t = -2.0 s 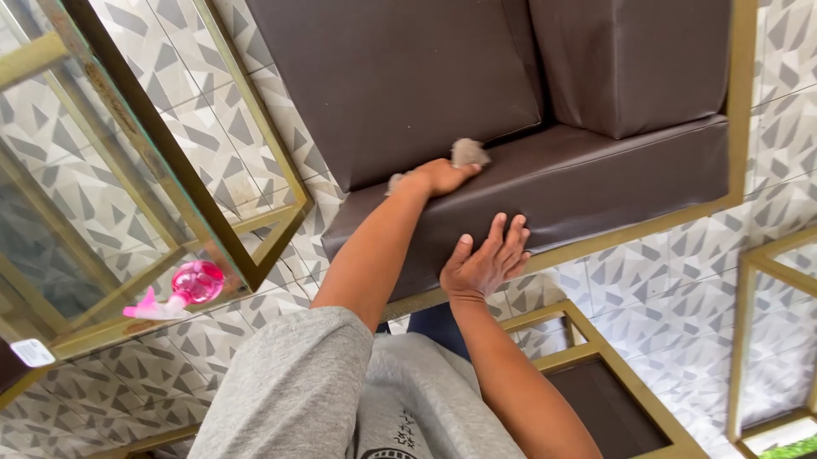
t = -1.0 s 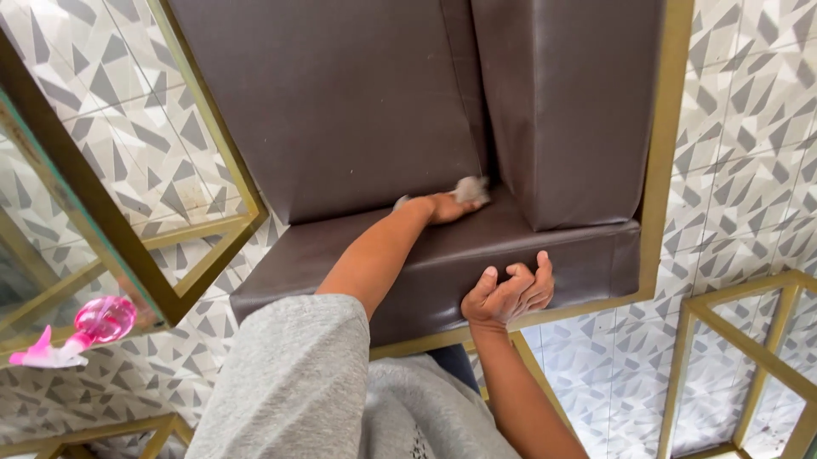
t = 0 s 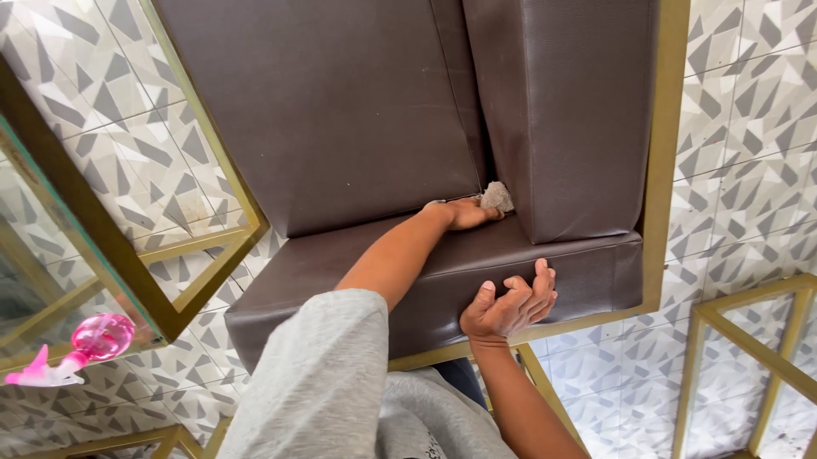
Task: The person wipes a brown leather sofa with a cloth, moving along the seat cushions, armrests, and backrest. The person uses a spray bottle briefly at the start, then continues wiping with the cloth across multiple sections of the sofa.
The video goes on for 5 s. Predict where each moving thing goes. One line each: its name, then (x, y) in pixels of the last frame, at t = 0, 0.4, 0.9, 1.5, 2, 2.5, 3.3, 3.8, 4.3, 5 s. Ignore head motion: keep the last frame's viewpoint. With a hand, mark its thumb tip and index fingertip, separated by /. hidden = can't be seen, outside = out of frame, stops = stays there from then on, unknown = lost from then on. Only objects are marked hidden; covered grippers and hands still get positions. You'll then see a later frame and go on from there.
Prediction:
beige cleaning cloth: (494, 198) (490, 225) (473, 206) (452, 209) (433, 230) (263, 259) (119, 413) (249, 284) (225, 190) (271, 157)
left hand: (502, 214)/(482, 207) (490, 253)/(480, 249) (478, 224)/(456, 218) (454, 228)/(433, 219) (433, 257)/(425, 236) (265, 283)/(268, 267) (107, 403)/(110, 411) (226, 238)/(274, 247) (210, 161)/(248, 149) (256, 223)/(283, 189)
right hand: (487, 284)/(503, 287) (487, 279)/(501, 283) (490, 280)/(504, 284) (493, 277)/(507, 281) (489, 273)/(505, 278) (490, 280)/(529, 267) (317, 335)/(327, 318) (278, 279)/(291, 251) (220, 210)/(251, 200) (288, 196)/(292, 175)

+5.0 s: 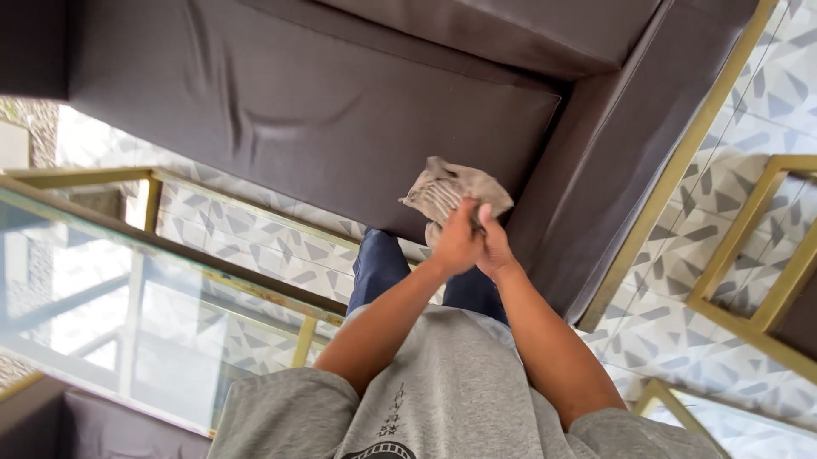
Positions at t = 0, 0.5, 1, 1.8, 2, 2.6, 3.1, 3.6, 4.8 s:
beige cleaning cloth: (453, 195) (527, 158) (495, 134) (619, 33) outside outside outside outside outside
left hand: (481, 228)/(474, 203) (418, 190)/(422, 180) (404, 107)/(407, 78) (439, 59)/(448, 38) outside outside outside outside outside
right hand: (479, 202)/(469, 197) (493, 159)/(517, 161) (444, 140)/(475, 134) (578, 31)/(602, 34) outside outside (525, 7)/outside outside outside

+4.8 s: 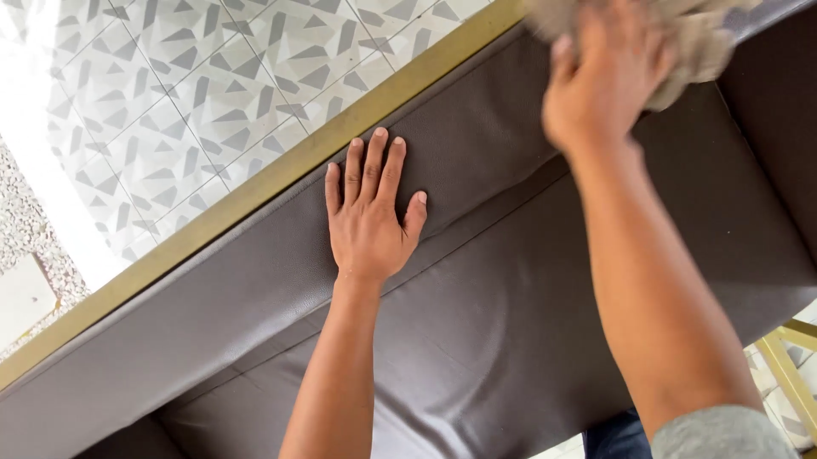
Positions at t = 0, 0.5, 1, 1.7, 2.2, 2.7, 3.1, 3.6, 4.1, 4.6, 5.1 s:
beige cleaning cloth: (638, 32) (601, 47) (573, 68) (601, 41) (564, 62) (516, 93) (446, 142) (363, 193) (328, 224) (231, 281) (229, 296)
left hand: (422, 195)/(400, 144) (421, 195)/(397, 144) (420, 198)/(398, 145) (417, 198)/(392, 145) (418, 203)/(390, 149) (408, 199)/(379, 148) (254, 280)/(220, 239) (223, 283)/(191, 252) (227, 286)/(202, 254) stops
right hand: (562, 51)/(583, 17) (543, 70)/(558, 41) (536, 109)/(540, 75) (549, 91)/(557, 57) (516, 108)/(522, 70) (468, 129)/(472, 99) (403, 166)/(416, 138) (318, 203)/(325, 189) (305, 249)/(297, 231) (207, 311)/(204, 286) (205, 312)/(202, 284)

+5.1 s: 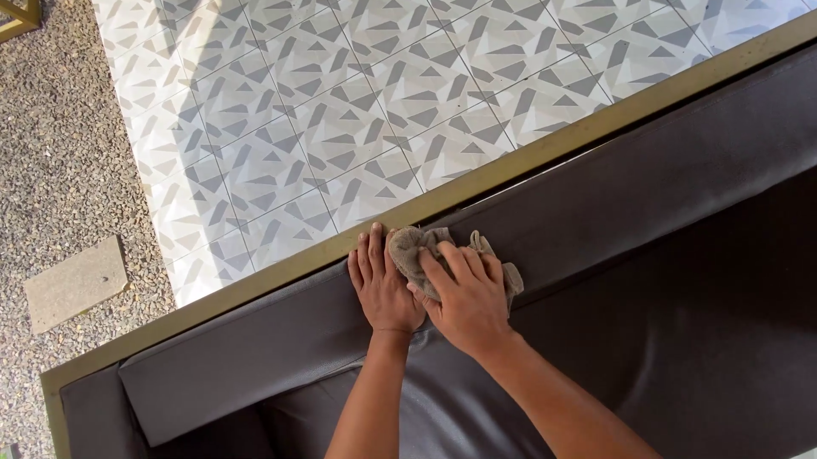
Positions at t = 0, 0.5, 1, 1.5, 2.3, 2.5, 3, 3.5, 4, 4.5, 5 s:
beige cleaning cloth: (449, 263) (534, 202) (594, 188) (626, 182) (515, 243) (700, 139) (530, 243) (422, 301) (361, 315) (363, 296) (409, 274)
left hand: (419, 266)/(394, 230) (416, 260)/(395, 228) (417, 262)/(395, 228) (417, 261)/(395, 227) (414, 262)/(392, 229) (413, 261)/(391, 228) (415, 258)/(391, 226) (342, 327)/(333, 305) (291, 341)/(274, 308) (292, 342)/(274, 307) (280, 347)/(270, 309)
right hand: (420, 275)/(429, 247) (487, 206)/(519, 170) (532, 178)/(566, 144) (580, 179)/(600, 151) (506, 243)/(487, 227) (681, 157)/(690, 156) (523, 252)/(516, 235) (392, 313)/(387, 297) (342, 323)/(342, 295) (354, 301)/(362, 280) (389, 276)/(393, 249)

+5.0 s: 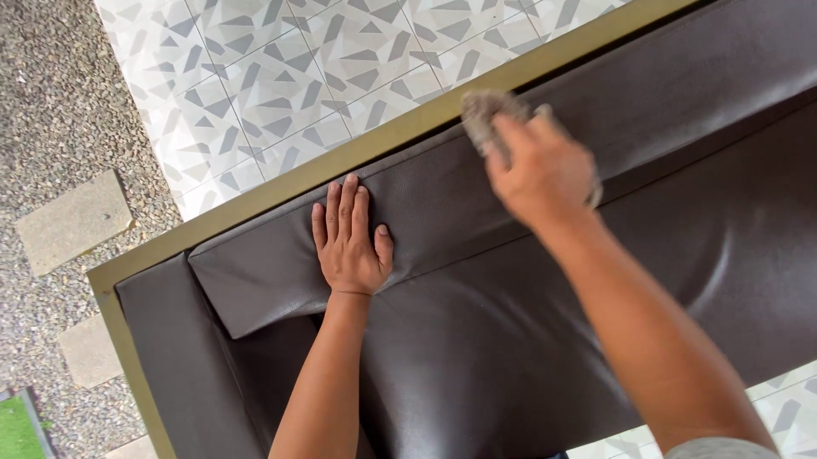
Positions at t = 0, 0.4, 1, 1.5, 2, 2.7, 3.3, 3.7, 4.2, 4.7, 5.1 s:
beige cleaning cloth: (523, 140) (517, 132) (452, 161) (597, 136) (672, 142) (516, 157) (438, 180) (418, 165) (293, 200) (248, 221) (241, 278)
left hand: (380, 223)/(363, 185) (380, 227)/(363, 188) (378, 230)/(360, 190) (382, 232)/(361, 193) (383, 227)/(361, 187) (381, 229)/(361, 189) (302, 296)/(270, 256) (226, 323)/(203, 283) (226, 323)/(200, 280) (212, 321)/(179, 285) (196, 325)/(177, 290)
right hand: (499, 144)/(505, 113) (514, 159)/(467, 148) (420, 232)/(410, 190) (513, 188)/(539, 166) (611, 160)/(652, 141) (451, 200)/(465, 162) (385, 211)/(390, 177) (395, 192)/(400, 165) (290, 242)/(279, 209) (253, 257)/(233, 226) (261, 312)/(227, 291)

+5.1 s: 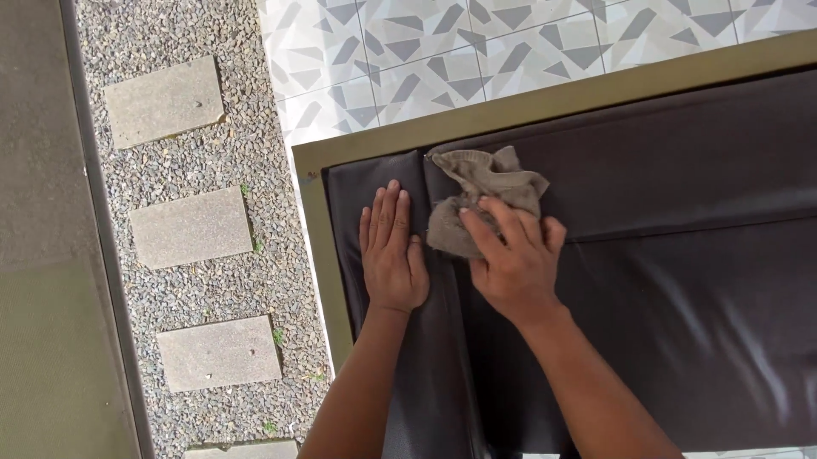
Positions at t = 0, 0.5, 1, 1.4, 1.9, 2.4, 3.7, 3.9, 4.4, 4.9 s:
beige cleaning cloth: (486, 194) (469, 205) (537, 210) (813, 151) outside (617, 279) (462, 262) (459, 297) (460, 294) (461, 305)
left hand: (411, 234)/(403, 190) (409, 235)/(404, 189) (412, 236)/(402, 194) (409, 235)/(401, 193) (413, 235)/(403, 193) (406, 235)/(401, 189) (431, 317)/(401, 281) stops
right hand: (493, 237)/(472, 205) (481, 248)/(454, 215) (534, 252)/(520, 219) (709, 165)/(766, 123) (785, 144)/outside (634, 266)/(613, 252) (452, 273)/(458, 258) (460, 310)/(455, 284) (456, 317)/(457, 288) (468, 335)/(460, 296)

